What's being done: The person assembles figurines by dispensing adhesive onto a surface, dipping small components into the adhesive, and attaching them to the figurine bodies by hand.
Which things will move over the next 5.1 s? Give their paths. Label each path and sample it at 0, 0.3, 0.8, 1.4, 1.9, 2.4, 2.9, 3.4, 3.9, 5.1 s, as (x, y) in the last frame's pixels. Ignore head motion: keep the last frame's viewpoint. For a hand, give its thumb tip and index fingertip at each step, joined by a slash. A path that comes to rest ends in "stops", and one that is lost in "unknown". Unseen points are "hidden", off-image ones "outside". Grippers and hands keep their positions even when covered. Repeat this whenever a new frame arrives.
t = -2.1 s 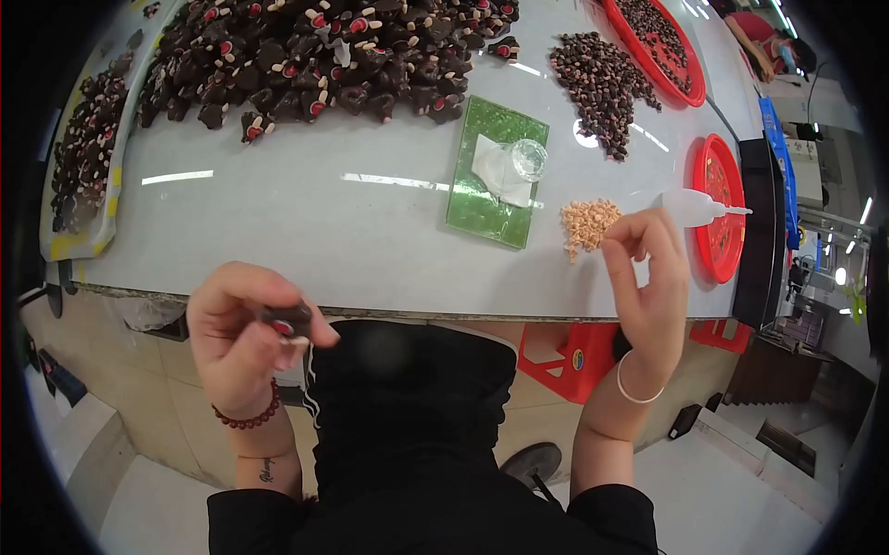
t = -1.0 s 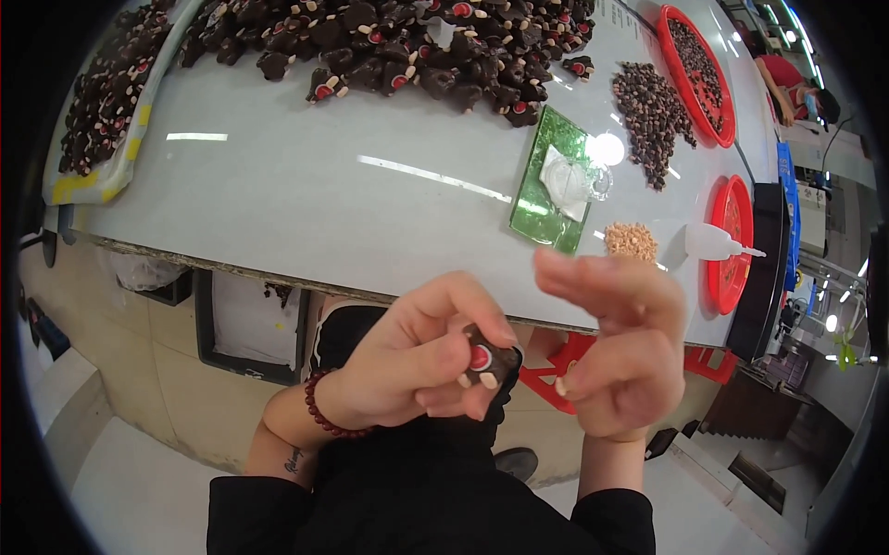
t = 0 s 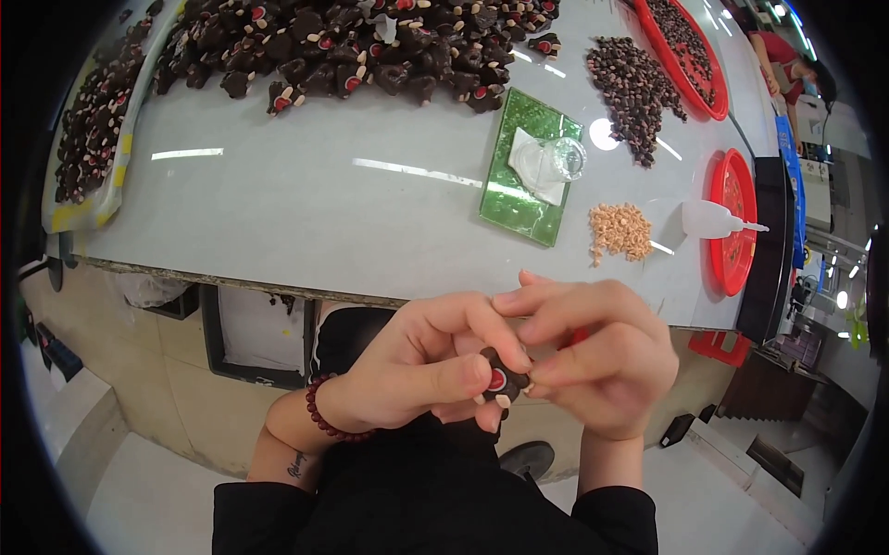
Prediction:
brown figurine body with red emblem: (501, 377) (499, 372) (500, 368) (489, 342) (477, 340) (463, 332) (515, 371) (519, 382) (461, 333) hidden
small dark brown figurine part: hidden hidden (636, 157) (532, 368) (609, 182) (592, 170) (531, 402) (524, 391) hidden hidden
left hand: (478, 363)/(517, 360) (472, 365)/(514, 354) (475, 364)/(526, 357) (514, 372)/(516, 356) (483, 353)/(500, 308) (450, 360)/(469, 298) (508, 413)/(522, 336) (520, 399)/(534, 355) (457, 345)/(460, 316) (472, 394)/(494, 339)
right hand: (526, 365)/(552, 362) (667, 169)/(671, 155) (644, 169)/(647, 162) (542, 363)/(545, 366) (618, 199)/(623, 190) (604, 188)/(610, 178) (551, 372)/(544, 399) (537, 378)/(540, 390) (544, 350)/(535, 362) (604, 273)/(611, 265)

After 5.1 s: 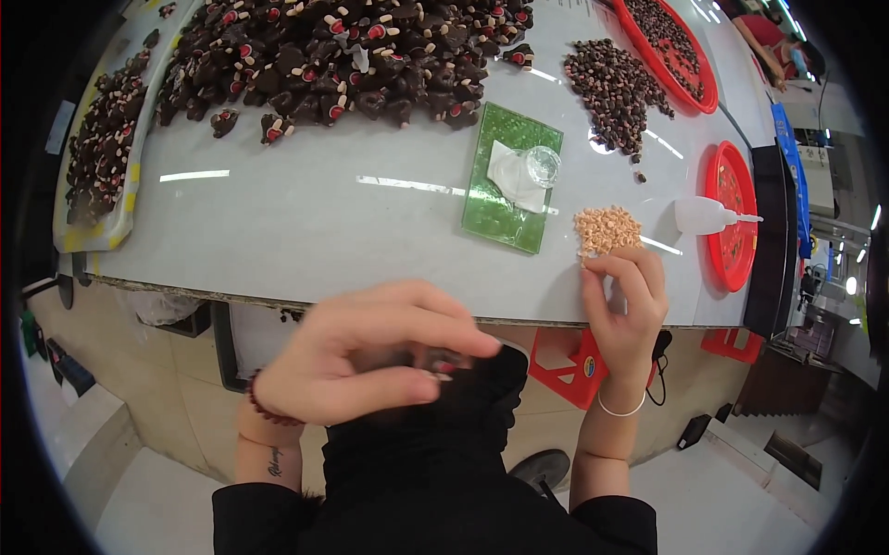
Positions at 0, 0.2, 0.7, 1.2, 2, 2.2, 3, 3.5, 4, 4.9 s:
brown figurine body with red emblem: (442, 362) (495, 373) (494, 361) (454, 364) (454, 355) (466, 358) (464, 364) (451, 346) (450, 339) (449, 353)
tiny beige figurine part: hidden (578, 265) (580, 317) (568, 190) (533, 366) (516, 375) (487, 365) hidden hidden hidden
small dark brown figurine part: (640, 176) (640, 176) (640, 176) (640, 176) (640, 176) (640, 176) (640, 176) (632, 158) (625, 143) (474, 358)
left hand: (446, 396)/(469, 344) (487, 392)/(514, 358) (484, 380)/(488, 335) (433, 355)/(459, 330) (421, 336)/(460, 332) (432, 334)/(464, 334) (444, 346)/(462, 337) (422, 325)/(450, 323) (421, 314)/(452, 324) (466, 358)/(465, 354)
right hand: (593, 275)/(598, 266) (591, 268)/(595, 264) (573, 320)/(585, 311) (579, 190)/(589, 175) (520, 366)/(530, 351) (501, 373)/(520, 367) (550, 314)/(557, 310) (631, 195)/(630, 179) (632, 172)/(634, 158) (498, 370)/(505, 350)

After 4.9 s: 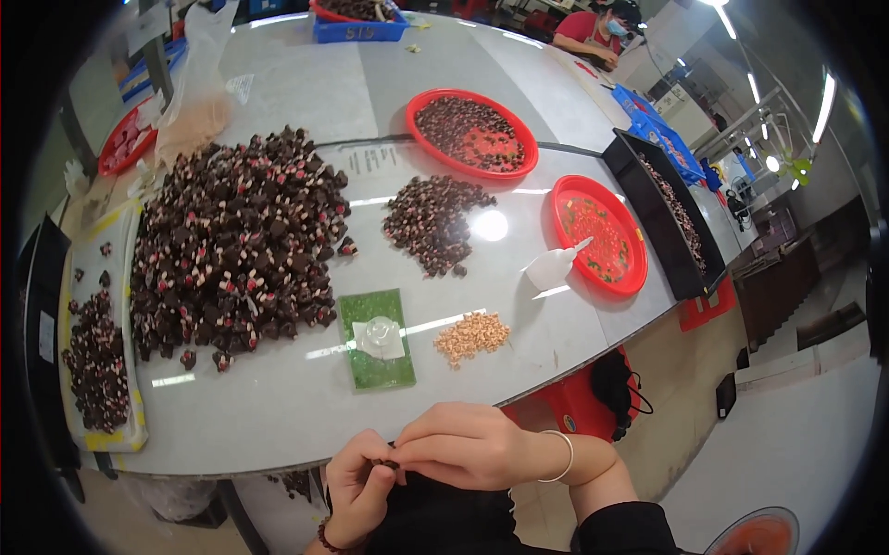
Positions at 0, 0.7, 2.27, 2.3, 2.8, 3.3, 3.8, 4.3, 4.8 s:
brown figurine body with red emblem: (382, 465) (393, 460) (414, 466) (415, 466) (412, 468) (416, 472) (422, 478) (411, 484) (82, 353)
small dark brown figurine part: (393, 462) (407, 449) hidden hidden (424, 470) (427, 478) hidden hidden hidden
left hand: (390, 464)/(397, 463) (406, 461)/(401, 455) (428, 504)/(416, 443) (429, 502)/(417, 444) (425, 478)/(412, 452) (427, 488)/(415, 463) (444, 500)/(421, 463) (432, 506)/(417, 478) (91, 347)/(81, 339)
right hand: (413, 464)/(402, 450) (419, 449)/(403, 442) (434, 452)/(410, 471) (434, 451)/(411, 470) (431, 457)/(416, 472) (428, 464)/(419, 474) (430, 472)/(420, 482) (425, 486)/(418, 490) (439, 479)/(446, 474)

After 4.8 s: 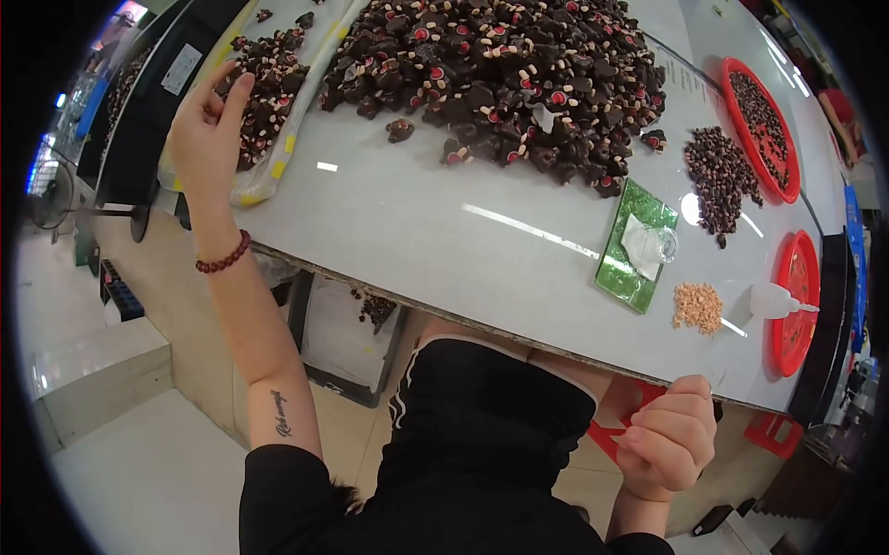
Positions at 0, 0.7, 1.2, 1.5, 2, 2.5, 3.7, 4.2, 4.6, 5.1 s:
brown figurine body with red emblem: (400, 130) (390, 294) (572, 396) (576, 397) (584, 398) (586, 404) (600, 407) (580, 409) (578, 398) (583, 397)
tiny beige figurine part: hidden hidden (673, 359) (619, 409) (608, 418) (675, 259) (619, 413) hidden hidden hidden
small dark brown figurine part: hidden hidden hidden hidden hidden hidden (719, 244) (719, 244) (720, 246) (617, 404)
left hand: (248, 78)/(237, 69) (409, 320)/(420, 248) (593, 404)/(615, 392) (599, 407)/(616, 397) (597, 408)/(598, 405) (583, 423)/(618, 387) (587, 389)/(608, 390) (572, 388)/(602, 406) (569, 385)/(589, 401) (599, 406)/(605, 410)
right hand: (620, 434)/(632, 433) (693, 354)/(700, 349) (672, 358)/(681, 356) (617, 406)/(631, 401) (612, 410)/(617, 407) (690, 262)/(694, 250) (600, 409)/(627, 409) (738, 247)/(740, 238) (734, 248)/(735, 241) (613, 412)/(622, 402)

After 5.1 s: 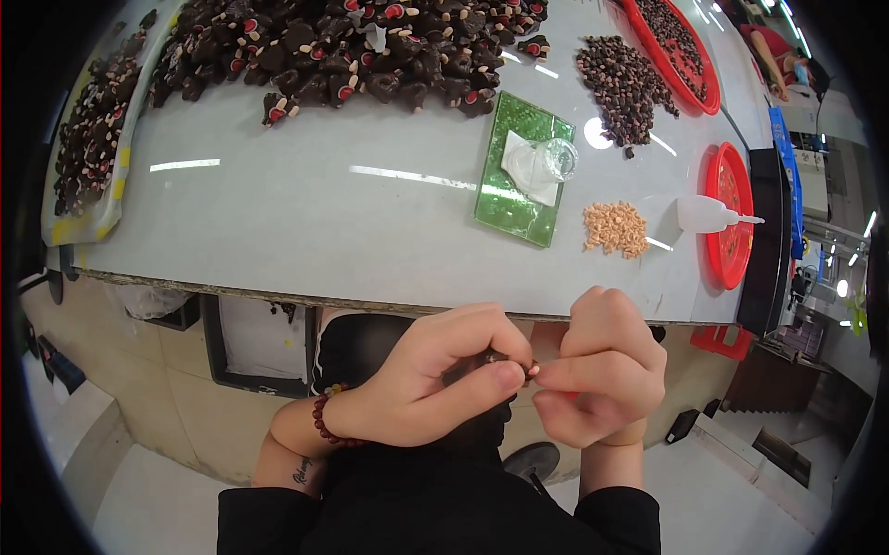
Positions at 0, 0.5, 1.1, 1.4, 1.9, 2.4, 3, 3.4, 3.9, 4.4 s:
brown figurine body with red emblem: (493, 361) (488, 348) (481, 330) (476, 342) (503, 357) (508, 373) (494, 370) hidden hidden hidden
small dark brown figurine part: (532, 372) (525, 368) (569, 167) (556, 171) (524, 395) (513, 377) hidden hidden hidden hidden
left hand: (512, 373)/(522, 375) (509, 372)/(498, 381) (480, 350)/(501, 317) (471, 362)/(497, 320) (497, 426)/(525, 332) (525, 395)/(535, 349) (492, 387)/(509, 349) (112, 116)/(106, 93) (153, 28)/(154, 13) (106, 129)/(103, 90)
right hand: (535, 371)/(539, 364) (544, 362)/(542, 352) (589, 185)/(597, 181) (586, 189)/(594, 185) (544, 370)/(544, 395) (543, 364)/(525, 377) (528, 371)/(539, 377) (587, 304)/(599, 305) (586, 289)/(592, 290) (581, 288)/(589, 289)

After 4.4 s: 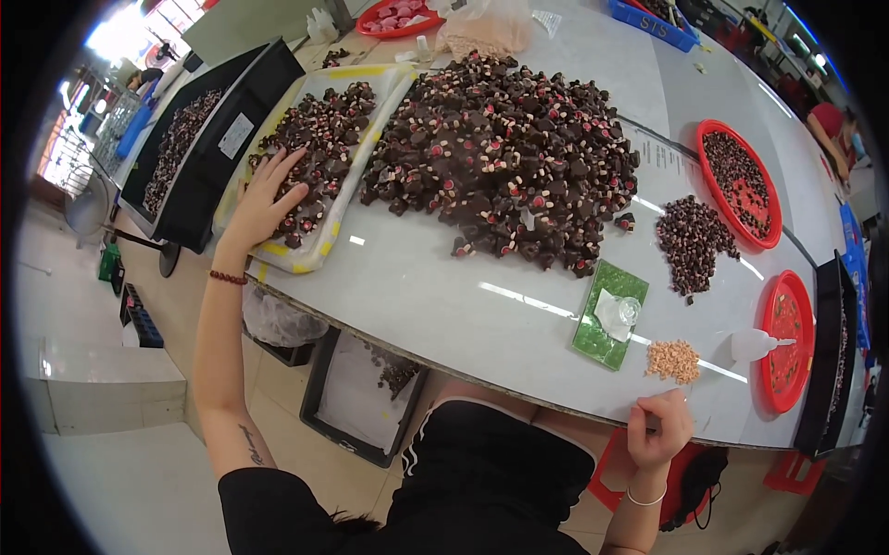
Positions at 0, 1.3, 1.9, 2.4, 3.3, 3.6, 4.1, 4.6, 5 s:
brown figurine body with red emblem: hidden hidden hidden hidden hidden hidden hidden (498, 346) (589, 408)
left hand: (304, 188)/(301, 153) outside unknown
right hand: (641, 404)/(646, 405) (655, 383)/(658, 380) (654, 370)/(655, 372) (637, 381)/(640, 385) (689, 435)/(690, 435) (680, 430)/(685, 430) (681, 417)/(680, 421) (705, 435)/(704, 432) (693, 394)/(700, 385)

